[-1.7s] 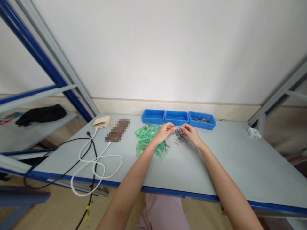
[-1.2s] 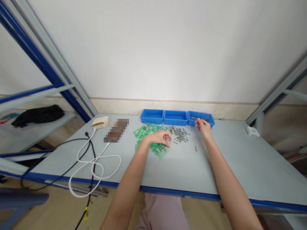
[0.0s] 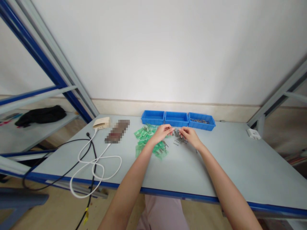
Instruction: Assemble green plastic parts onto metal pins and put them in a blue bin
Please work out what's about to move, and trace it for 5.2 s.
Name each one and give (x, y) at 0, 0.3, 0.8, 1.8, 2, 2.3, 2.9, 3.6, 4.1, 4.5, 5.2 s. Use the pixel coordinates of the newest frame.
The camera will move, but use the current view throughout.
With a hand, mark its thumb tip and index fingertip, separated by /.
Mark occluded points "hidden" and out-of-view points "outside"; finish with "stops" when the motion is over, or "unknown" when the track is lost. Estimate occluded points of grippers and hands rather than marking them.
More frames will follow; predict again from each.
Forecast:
thin metal pin: (176, 128) (176, 128) (177, 129) (201, 122) hidden hidden hidden hidden hidden hidden hidden
left hand: (175, 129)/(172, 133) (175, 129)/(173, 130) (175, 129)/(173, 131) (167, 146)/(167, 142) (166, 146)/(164, 144) (175, 135)/(173, 135) (176, 129)/(174, 129) (175, 131)/(175, 133) (175, 129)/(173, 134) stops
right hand: (178, 129)/(180, 135) (179, 129)/(179, 132) (179, 129)/(180, 133) (204, 118)/(202, 123) (206, 120)/(204, 123) (181, 130)/(180, 132) (174, 133)/(173, 134) (179, 128)/(179, 134) (179, 129)/(183, 137) stops

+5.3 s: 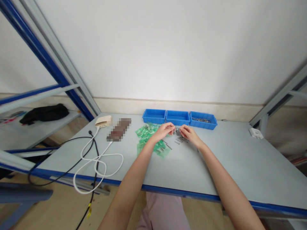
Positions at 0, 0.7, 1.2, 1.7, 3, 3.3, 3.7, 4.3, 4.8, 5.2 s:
thin metal pin: (178, 127) (204, 121) hidden hidden hidden hidden hidden hidden hidden hidden
thin metal pin: hidden hidden (175, 136) (176, 129) (187, 123) (203, 121) hidden hidden hidden hidden
thin metal pin: hidden hidden hidden hidden hidden hidden (165, 141) (174, 128) (176, 127) (177, 126)
left hand: (175, 127)/(174, 132) (169, 153)/(170, 148) (178, 140)/(176, 138) (177, 129)/(173, 129) (173, 144)/(170, 141) (166, 145)/(166, 143) (165, 144)/(165, 142) (176, 127)/(174, 127) stops
right hand: (180, 128)/(182, 134) (208, 117)/(204, 124) (200, 120)/(197, 124) (177, 132)/(177, 135) (189, 122)/(189, 128) (208, 118)/(203, 122) (192, 121)/(189, 126) (174, 133)/(173, 136) (179, 127)/(182, 135) (180, 127)/(180, 130)

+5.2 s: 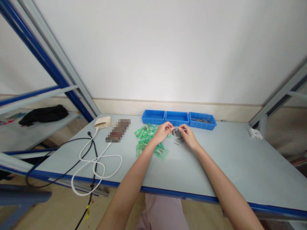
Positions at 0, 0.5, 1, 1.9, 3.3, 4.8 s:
thin metal pin: (177, 127) (176, 128) (200, 120) hidden hidden hidden
left hand: (174, 128)/(173, 129) (174, 128)/(173, 129) (176, 135)/(178, 130) (173, 135)/(173, 134) (174, 128)/(174, 128) (178, 131)/(176, 134)
right hand: (179, 128)/(179, 131) (178, 128)/(178, 131) (201, 119)/(198, 125) (182, 127)/(181, 132) (179, 129)/(179, 135) (181, 127)/(182, 134)

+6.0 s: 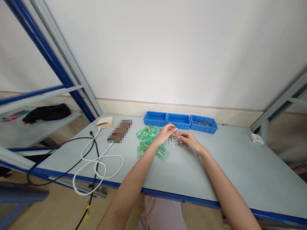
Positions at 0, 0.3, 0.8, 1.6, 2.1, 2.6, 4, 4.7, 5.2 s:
thin metal pin: (176, 130) (177, 130) (179, 130) (179, 129) (202, 125) hidden hidden hidden hidden
thin metal pin: hidden hidden hidden hidden hidden hidden (179, 129) (179, 130) (201, 123)
left hand: (178, 129)/(176, 130) (176, 128)/(174, 130) (177, 130)/(175, 133) (176, 129)/(174, 133) (174, 137)/(173, 136) (173, 136)/(173, 135) (176, 129)/(174, 134) (176, 129)/(174, 134) (172, 144)/(172, 141)
right hand: (177, 137)/(176, 139) (178, 134)/(178, 137) (181, 131)/(181, 133) (182, 129)/(183, 135) (206, 123)/(203, 127) (183, 130)/(183, 134) (181, 131)/(180, 136) (180, 132)/(181, 137) (202, 123)/(199, 127)

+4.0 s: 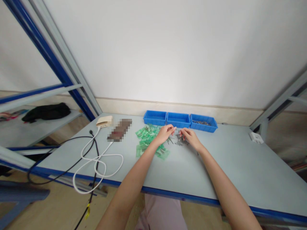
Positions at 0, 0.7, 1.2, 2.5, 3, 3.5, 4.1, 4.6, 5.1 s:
thin metal pin: (178, 128) (178, 129) (201, 122) hidden hidden hidden hidden hidden hidden
thin metal pin: hidden hidden hidden (178, 129) (179, 129) (179, 129) (190, 125) (200, 123) hidden
left hand: (176, 128)/(173, 133) (176, 128)/(173, 133) (172, 144)/(172, 140) (176, 129)/(175, 134) (176, 129)/(174, 135) (176, 130)/(175, 135) (171, 143)/(172, 140) (167, 139)/(169, 140) (167, 137)/(167, 135)
right hand: (181, 130)/(180, 135) (180, 131)/(181, 136) (202, 122)/(199, 126) (180, 130)/(180, 136) (181, 129)/(182, 136) (181, 130)/(181, 135) (191, 124)/(190, 129) (201, 124)/(199, 123) (194, 126)/(191, 126)

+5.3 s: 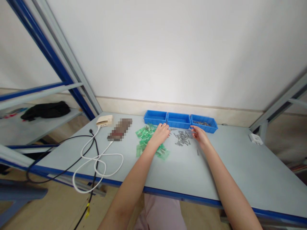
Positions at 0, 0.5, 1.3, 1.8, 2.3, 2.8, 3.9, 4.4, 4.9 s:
thin metal pin: hidden hidden hidden hidden hidden hidden (171, 138) (177, 129) (177, 129)
left hand: (169, 136)/(167, 135) (176, 129)/(175, 130) (177, 130)/(175, 134) (176, 129)/(175, 133) (177, 129)/(174, 135) (177, 128)/(174, 134) (173, 140)/(172, 139) (177, 129)/(174, 131) (176, 129)/(174, 131)
right hand: (193, 127)/(191, 127) (180, 134)/(178, 133) (181, 129)/(183, 136) (181, 130)/(182, 136) (182, 130)/(181, 138) (181, 131)/(182, 137) (192, 125)/(189, 128) (178, 132)/(177, 137) (179, 132)/(179, 136)

